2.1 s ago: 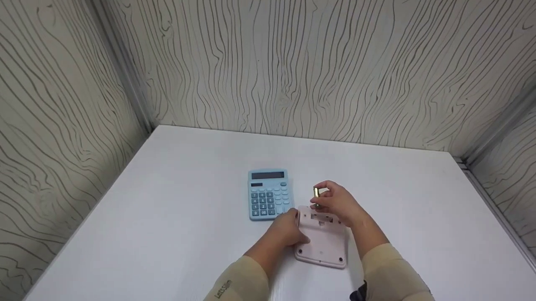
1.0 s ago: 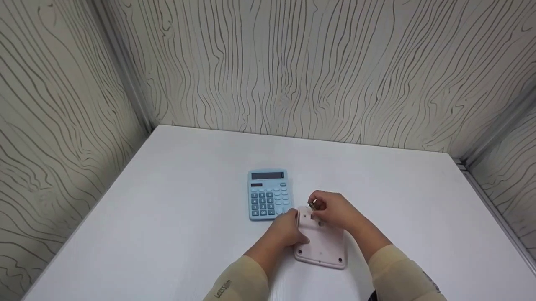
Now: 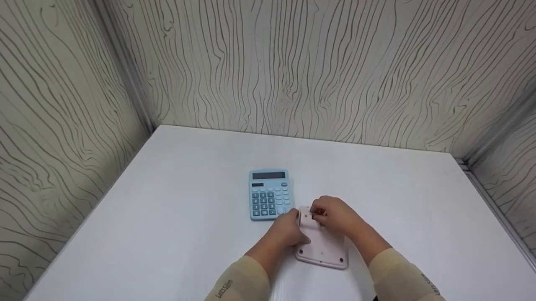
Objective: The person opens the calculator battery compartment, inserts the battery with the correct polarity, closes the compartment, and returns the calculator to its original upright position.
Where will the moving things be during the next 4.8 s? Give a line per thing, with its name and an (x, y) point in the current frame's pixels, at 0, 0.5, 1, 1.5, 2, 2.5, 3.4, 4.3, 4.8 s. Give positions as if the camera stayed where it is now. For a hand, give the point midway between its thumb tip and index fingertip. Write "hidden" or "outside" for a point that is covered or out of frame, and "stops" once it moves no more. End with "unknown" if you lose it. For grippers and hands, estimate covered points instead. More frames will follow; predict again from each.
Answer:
right hand: (319, 223) (319, 221) (320, 224) (321, 225) (321, 226) (322, 225) (323, 226) (357, 222) (360, 230)

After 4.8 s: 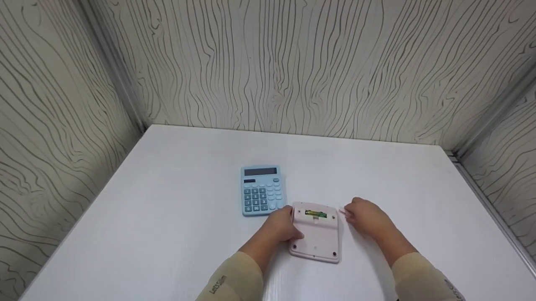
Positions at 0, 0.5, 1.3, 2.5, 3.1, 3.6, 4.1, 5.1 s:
pink battery cover: (346, 212) (346, 211) (335, 202) (314, 207) (313, 211) (313, 212) stops
right hand: (352, 224) (357, 220) (345, 210) (323, 218) (321, 224) (321, 225) (321, 226) (336, 227)

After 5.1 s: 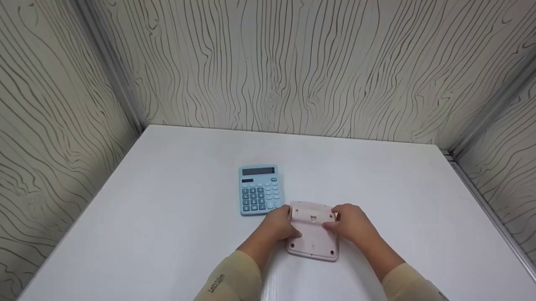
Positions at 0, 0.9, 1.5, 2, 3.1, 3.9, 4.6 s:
pink calculator: (313, 231) (313, 230) (319, 220) (318, 212) (319, 206) (309, 197) (305, 197)
pink battery cover: (313, 214) (313, 214) (317, 203) (317, 196) hidden hidden hidden
left hand: (304, 229) (303, 229) (304, 218) (304, 210) (317, 204) (311, 201) (309, 202)
right hand: (333, 226) (335, 227) (337, 215) (330, 207) (326, 194) (316, 190) (317, 190)

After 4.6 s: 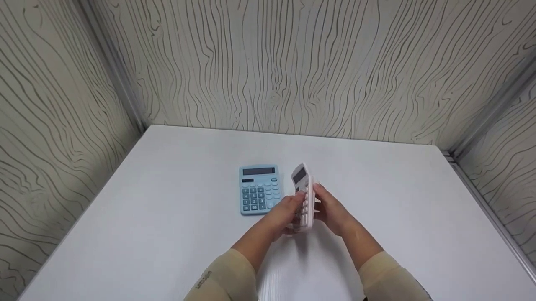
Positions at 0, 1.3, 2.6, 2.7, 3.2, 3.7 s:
pink calculator: (305, 196) (311, 198) (316, 194) (318, 195) (320, 198) (323, 197)
left hand: (309, 202) (295, 203) (300, 206) (302, 207) (306, 209) (311, 212)
right hand: (317, 190) (341, 194) (344, 207) (345, 208) (348, 210) (350, 212)

